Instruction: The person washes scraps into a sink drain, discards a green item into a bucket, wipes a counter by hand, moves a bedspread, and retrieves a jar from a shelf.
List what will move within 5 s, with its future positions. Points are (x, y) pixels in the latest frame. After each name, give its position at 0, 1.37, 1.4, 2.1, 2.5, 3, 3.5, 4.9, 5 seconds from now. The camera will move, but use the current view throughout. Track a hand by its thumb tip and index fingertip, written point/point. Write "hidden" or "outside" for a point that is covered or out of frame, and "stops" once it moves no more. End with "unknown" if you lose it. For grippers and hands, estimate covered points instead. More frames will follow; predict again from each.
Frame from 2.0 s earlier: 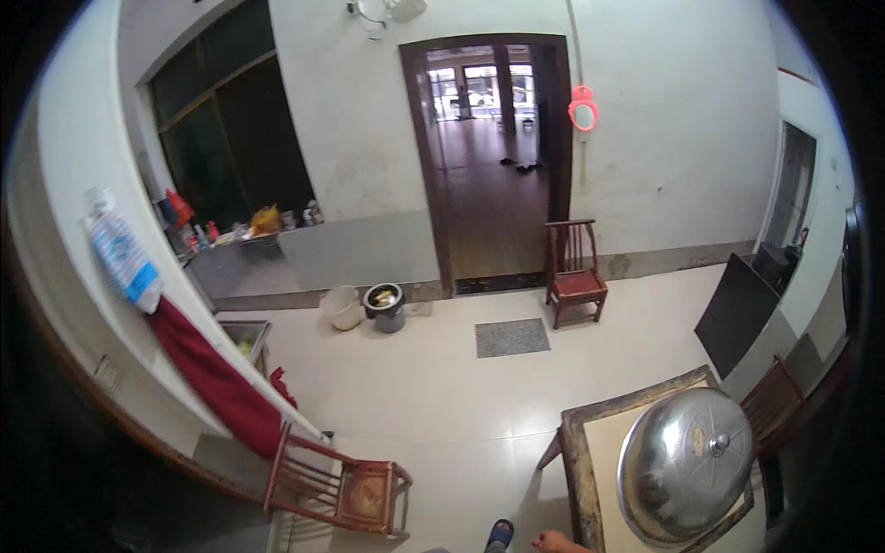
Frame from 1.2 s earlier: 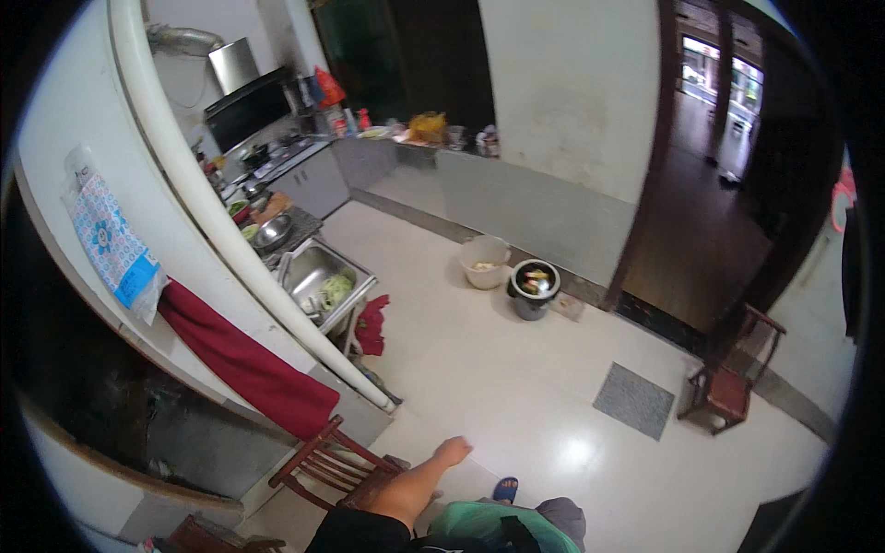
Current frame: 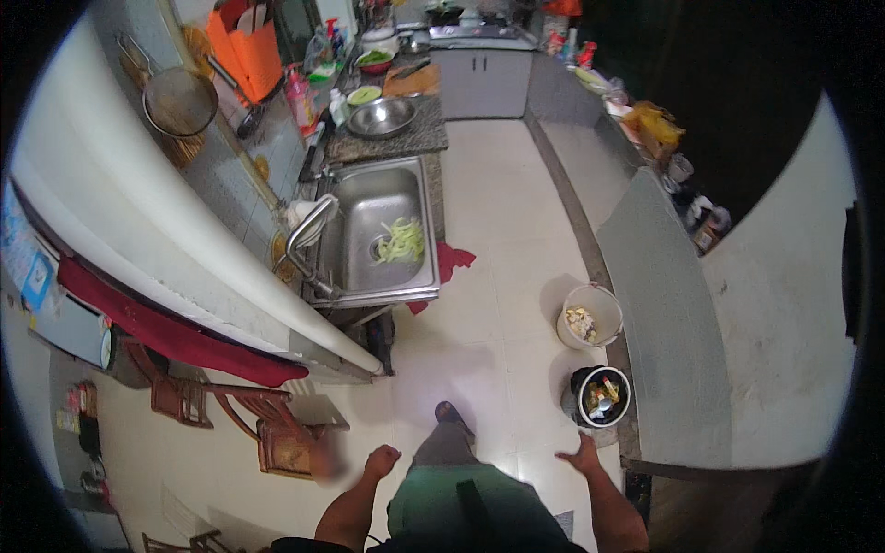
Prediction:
large bunch of pale green peels: (402, 241) (415, 289) (416, 291) (449, 221) (601, 271) (585, 326) stops
left hand: (401, 455)/(396, 455) (475, 439)/(478, 442) (473, 436)/(476, 439) (408, 443)/(408, 444) (400, 419)/(399, 418) (408, 418)/(405, 411) (421, 432)/(417, 437) (491, 412)/(488, 421) (489, 422)/(485, 428)
right hand: (557, 459)/(579, 431) (412, 274)/(413, 275) (413, 275)/(414, 277) (444, 194)/(435, 191) (595, 231)/(589, 227) (618, 288)/(626, 285) (533, 221)/(533, 217) (416, 254)/(417, 254) (401, 241)/(404, 242)

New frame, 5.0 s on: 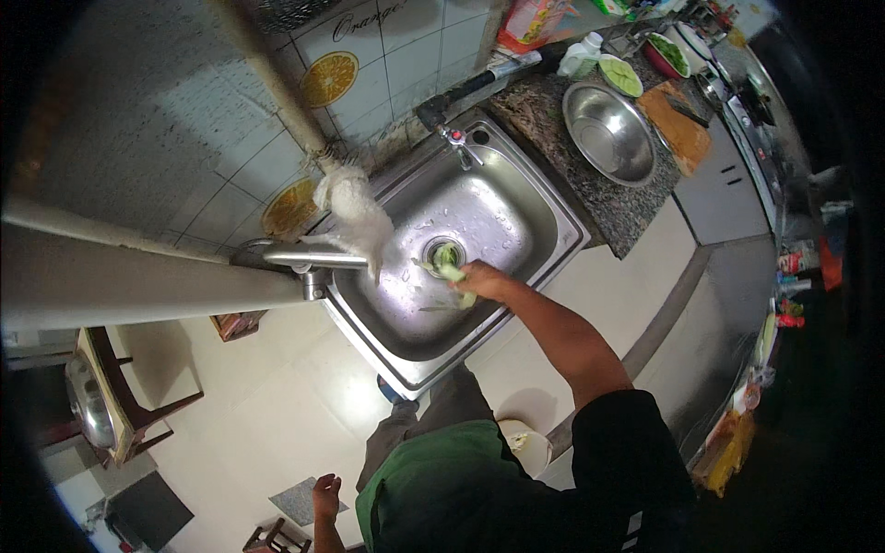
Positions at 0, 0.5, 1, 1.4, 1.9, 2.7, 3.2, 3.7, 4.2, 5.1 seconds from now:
small bunch of pale green peels: (458, 281) (570, 413) (524, 471) hidden hidden hidden hidden hidden hidden hidden
round metal sink strainer: (444, 257) (444, 257) (444, 257) (444, 257) (444, 257) (444, 257) (447, 261) (448, 261) (444, 265) (569, 499)
left hand: (338, 481)/(333, 478) (299, 465)/(300, 465) (294, 417)/(292, 411) (307, 463)/(304, 462) (342, 506)/(341, 506) (359, 504)/(358, 503) (363, 499)/(361, 500) (360, 498)/(358, 498) (349, 496)/(348, 496) (314, 422)/(314, 420)
right hand: (454, 288)/(459, 288) (575, 411)/(571, 404) (550, 479)/(558, 477) (534, 326)/(538, 313) (431, 267)/(436, 269) (444, 321)/(447, 318) (455, 287)/(456, 281) (457, 282)/(459, 280) (456, 282)/(457, 279) (560, 507)/(558, 503)

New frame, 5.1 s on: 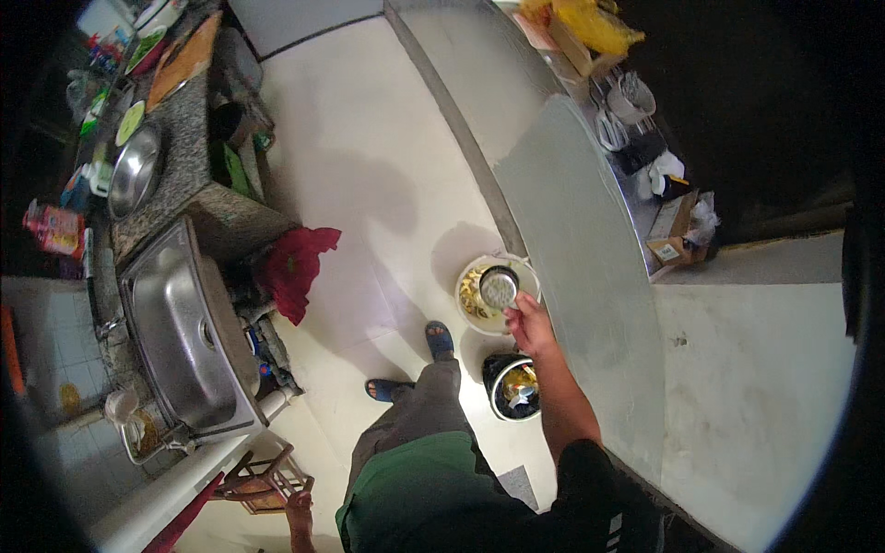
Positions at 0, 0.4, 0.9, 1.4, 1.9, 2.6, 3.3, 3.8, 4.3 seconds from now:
round metal sink strainer: (499, 288) (516, 289) (494, 285) (220, 340) (221, 333) (206, 335) stops
left hand: (306, 494)/(307, 493) (321, 504)/(317, 500) (334, 501)/(328, 497) (369, 490)/(367, 490) (382, 505)/(384, 501) (331, 406)/(334, 408) (292, 202)/(293, 212) (279, 113)/(277, 124) (263, 37)/(259, 52)
right hand: (521, 295)/(515, 296) (531, 297)/(526, 300) (504, 300)/(504, 297) (245, 350)/(235, 346) (230, 338)/(234, 334) (406, 189)/(414, 190) (472, 187)/(478, 190) (423, 61)/(422, 63) (415, 36)/(418, 37)

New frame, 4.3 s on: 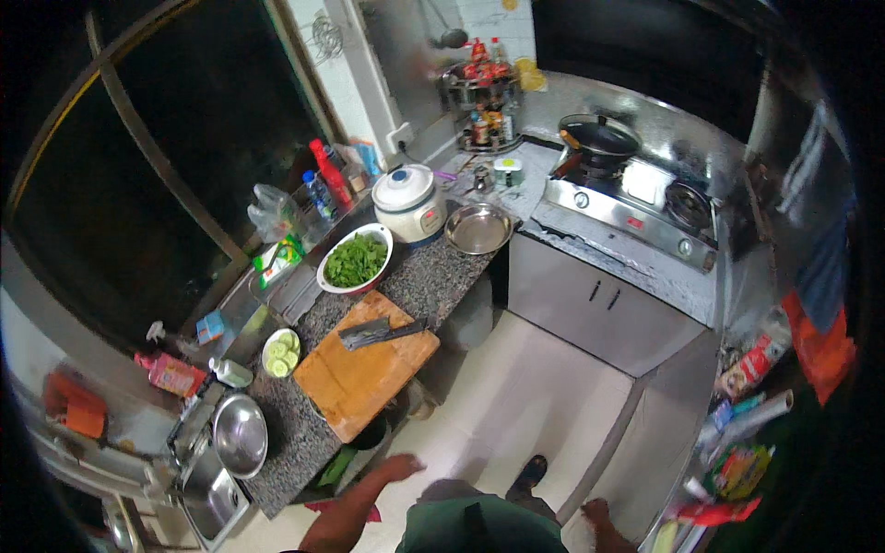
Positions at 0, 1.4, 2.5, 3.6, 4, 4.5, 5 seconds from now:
left hand: (422, 468)/(414, 466) (599, 227)/(597, 181) (468, 454)/(460, 453) (466, 450)/(459, 453) (486, 485)/(478, 490) (466, 518)/(460, 521) outside
right hand: (581, 510)/(584, 510) (589, 386)/(594, 388) (588, 362)/(590, 360) (581, 358)/(578, 362) (582, 353)/(586, 351) (551, 370)/(554, 370) (453, 445)/(456, 436)

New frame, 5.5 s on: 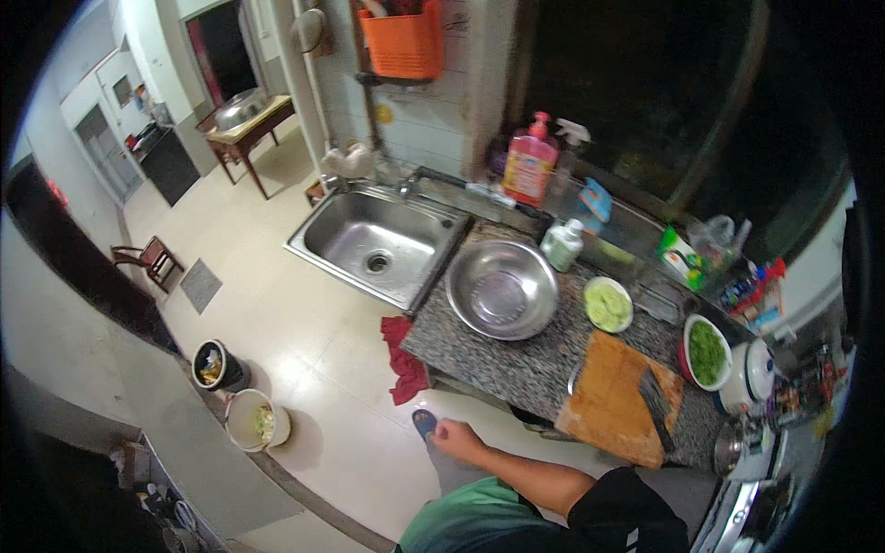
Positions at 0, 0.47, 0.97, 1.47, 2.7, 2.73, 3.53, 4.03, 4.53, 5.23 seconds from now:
left hand: outside (317, 493)/(315, 492) (292, 455)/(292, 459) (233, 413)/(235, 416) outside outside outside outside outside outside
right hand: (436, 436)/(443, 434) (391, 262)/(395, 242) (372, 244)/(378, 244) (285, 265)/(286, 265) (211, 367)/(214, 367) (210, 367)/(213, 367) (234, 352)/(237, 351) (230, 355)/(232, 355) (243, 352)/(245, 352) (260, 338)/(261, 339)

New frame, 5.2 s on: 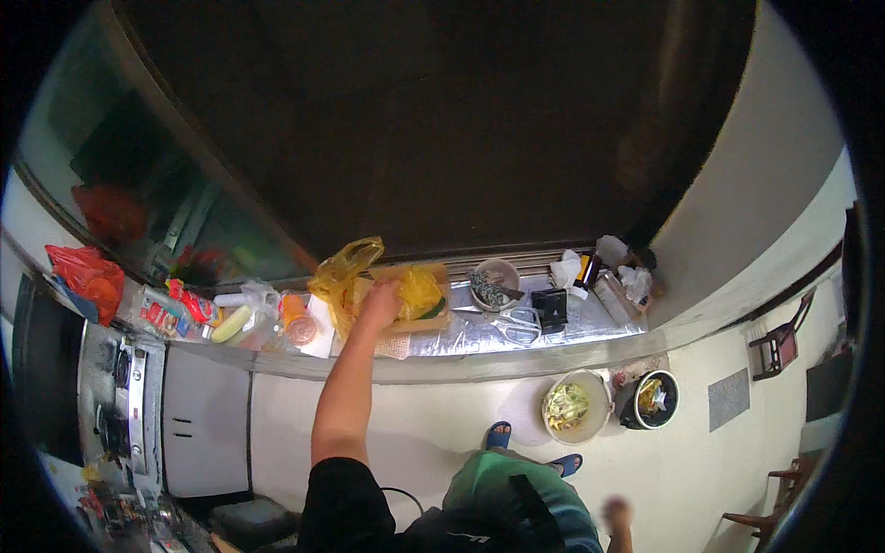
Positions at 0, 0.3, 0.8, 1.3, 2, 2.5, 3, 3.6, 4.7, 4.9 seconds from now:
yellow plastic bag: (368, 286) (366, 289) (367, 293) (360, 291) (355, 275) (352, 275) (361, 271) (359, 269) (371, 285) (375, 289)
dark green packet: (434, 308) (434, 308) (434, 308) (426, 302) (389, 271) (395, 273) (413, 275) (402, 270) (452, 295) (452, 295)
left hand: (394, 295)/(393, 282) (412, 305)/(406, 293) (426, 316)/(416, 308) (421, 314)/(409, 299) (378, 276)/(383, 269) (382, 277)/(389, 269) (405, 270)/(408, 267) (398, 272)/(395, 264) (422, 338)/(418, 323) (446, 338)/(448, 324)
right hand: (612, 504)/(610, 504) (614, 509)/(611, 510) (604, 516)/(606, 513) (600, 519)/(601, 518) (600, 522)/(602, 519) (592, 524)/(597, 516) (597, 520)/(601, 516) (593, 524)/(598, 519) (592, 512)/(593, 510) (594, 508)/(596, 506)

